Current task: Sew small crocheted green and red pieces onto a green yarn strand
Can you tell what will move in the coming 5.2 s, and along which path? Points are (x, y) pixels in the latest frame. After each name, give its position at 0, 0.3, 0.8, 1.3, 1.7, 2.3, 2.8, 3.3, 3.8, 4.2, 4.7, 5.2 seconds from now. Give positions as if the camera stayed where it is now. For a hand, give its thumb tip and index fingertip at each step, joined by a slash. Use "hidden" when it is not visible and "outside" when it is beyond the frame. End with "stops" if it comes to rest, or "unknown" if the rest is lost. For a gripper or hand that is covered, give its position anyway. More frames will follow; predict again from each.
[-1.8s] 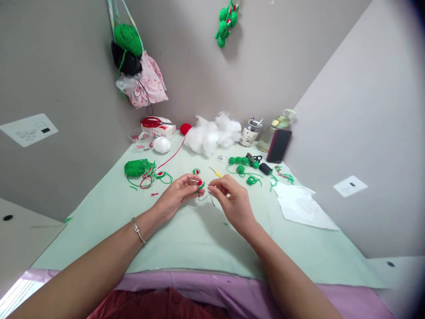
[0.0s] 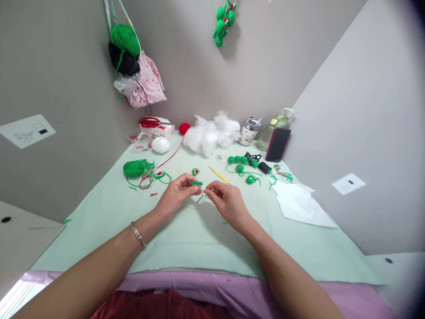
small green, white and red crocheted piece: (197, 183) (200, 188) (199, 188) (203, 189) (202, 187) (192, 179) (201, 187) (201, 188) (203, 191) (205, 193) (205, 195) (204, 191)
needle with black thread: (202, 193) (203, 197) (199, 196) (202, 196) (204, 189) (239, 176) (207, 194) (207, 194) (209, 195) (210, 195) (210, 197) (216, 198)
left hand: (200, 187)/(198, 185) (202, 190)/(201, 189) (197, 189)/(201, 190) (198, 188)/(200, 185) (203, 189)/(201, 190) (194, 181)/(189, 179) (200, 186)/(197, 186) (201, 187)/(199, 188) (202, 188)/(203, 188) (203, 190)/(204, 191) (203, 192)/(206, 193) (203, 189)/(201, 189)
right hand: (205, 191)/(207, 197) (206, 190)/(206, 196) (206, 192)/(203, 185) (208, 187)/(203, 187) (211, 188)/(206, 191) (276, 161)/(274, 163) (215, 187)/(211, 192) (215, 189)/(211, 194) (213, 190)/(209, 193) (214, 191)/(210, 193) (214, 192)/(210, 195) (207, 194)/(200, 192)

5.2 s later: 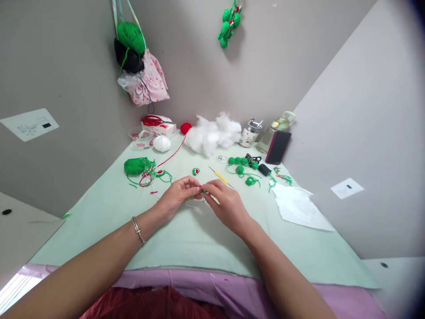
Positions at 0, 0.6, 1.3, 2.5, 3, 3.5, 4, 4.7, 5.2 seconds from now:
small green, white and red crocheted piece: (205, 191) (195, 186) (202, 185) (204, 188) (200, 186) (196, 184) (195, 179) stops
needle with black thread: (215, 198) (225, 199) (208, 196) (207, 199) (199, 201) (231, 197) (197, 196) stops
orange-handled thread snips: (225, 199) (225, 199) (225, 199) (225, 199) (225, 199) (225, 199) (216, 197) (213, 214) (219, 180)
left hand: (203, 188)/(201, 189) (196, 188)/(193, 186) (200, 185)/(197, 185) (203, 188)/(202, 187) (205, 191)/(200, 191) (197, 185)/(193, 184) (195, 180)/(192, 180) stops
right hand: (207, 193)/(201, 191) (250, 186)/(250, 193) (216, 188)/(210, 191) (212, 187)/(211, 186) (210, 194)/(199, 194) (268, 185)/(264, 195) (223, 194)/(222, 197) (211, 209)/(214, 201) (224, 184)/(220, 185)

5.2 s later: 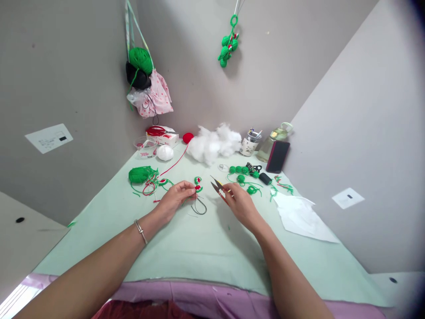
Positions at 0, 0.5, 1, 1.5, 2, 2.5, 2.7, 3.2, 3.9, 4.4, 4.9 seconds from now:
small green, white and red crocheted piece: (198, 188) (199, 189) (199, 188) (201, 188) (200, 188) (195, 183) (197, 186) (198, 186) (200, 190) (183, 175) (193, 177)
orange-handled thread snips: (221, 190) (211, 194) (208, 194) (208, 194) (216, 189) (217, 190) (206, 199) (205, 196) (207, 197) (229, 187) (242, 201)
left hand: (199, 190)/(195, 190) (198, 190)/(195, 190) (198, 190)/(196, 190) (200, 191)/(197, 191) (200, 190)/(197, 191) (196, 186)/(192, 187) (198, 189)/(194, 189) (198, 190)/(195, 191) (202, 194)/(198, 196) (187, 178)/(182, 179) (194, 193)/(198, 192)
right hand: (226, 193)/(223, 194) (210, 200)/(211, 194) (210, 199)/(208, 195) (208, 199)/(206, 195) (216, 194)/(215, 187) (216, 195)/(216, 190) (207, 202)/(205, 201) (207, 200)/(205, 198) (207, 199)/(205, 201) (227, 190)/(226, 185) (207, 198)/(204, 199)

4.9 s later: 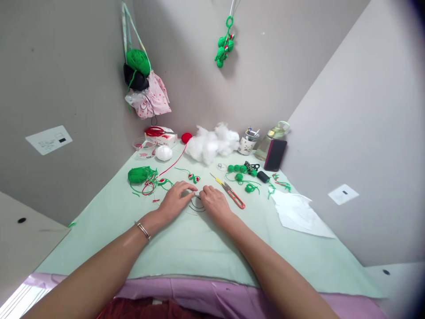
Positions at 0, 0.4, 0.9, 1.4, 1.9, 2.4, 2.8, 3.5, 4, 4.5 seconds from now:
small green, white and red crocheted piece: (161, 181) (161, 181) (161, 181) (161, 181) (161, 181) (161, 181) (161, 181) (189, 185) (195, 190) (196, 193)
needle with black thread: (197, 203) (199, 203) (198, 202) (202, 202) (222, 189) (229, 188) (230, 197) (222, 202) (213, 211) (212, 214)
left hand: (192, 193)/(196, 191) (196, 196)/(200, 193) (198, 193)/(199, 194) (204, 198)/(205, 206) (203, 201)/(205, 207) (201, 199)/(207, 196) (191, 186)/(193, 190) (189, 186)/(186, 185) (196, 188)/(197, 189) (199, 192)/(198, 193)
right hand: (205, 197)/(202, 198) (206, 197)/(203, 198) (205, 195)/(202, 197) (207, 188)/(206, 191) (245, 169)/(245, 175) (255, 166)/(254, 172) (260, 166)/(259, 171) (221, 182)/(215, 182) (208, 198)/(205, 200) (209, 202)/(206, 206)

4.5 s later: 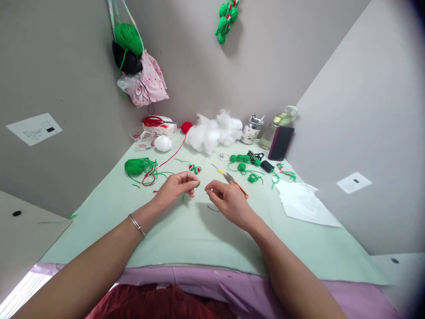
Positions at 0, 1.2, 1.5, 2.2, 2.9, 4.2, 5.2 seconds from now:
small green, white and red crocheted piece: (197, 183) (198, 181) (198, 183) (201, 186) (200, 184) (205, 198) (203, 199)
needle with black thread: (212, 206) (215, 202) (214, 202) (212, 201) (213, 196) (213, 190) (236, 179)
left hand: (200, 183)/(198, 183) (198, 180)/(200, 180) (199, 181)/(201, 181) (201, 185)/(201, 185) (200, 182)/(201, 182) (207, 199)/(202, 197) (204, 197)/(200, 195)
right hand: (210, 192)/(207, 196) (211, 188)/(207, 192) (211, 190)/(208, 194) (207, 188)/(205, 193) (209, 187)/(203, 187) (217, 176)/(216, 180) (271, 155)/(272, 162)

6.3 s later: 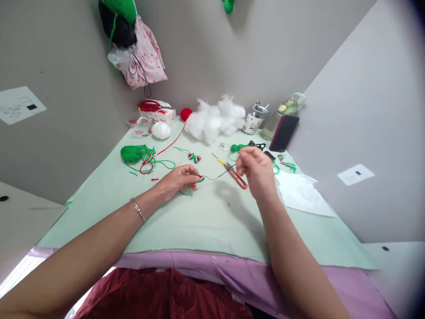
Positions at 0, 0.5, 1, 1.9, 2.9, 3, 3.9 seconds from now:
needle with black thread: (224, 173) (204, 180) (204, 182) (205, 174) (225, 174) (228, 171) (207, 185)
right hand: (243, 155)/(242, 156) (211, 180)/(209, 184) (211, 182)/(208, 184) (204, 179)/(205, 178) (238, 154)/(242, 160) (248, 151)/(255, 158) (208, 177)/(204, 175)

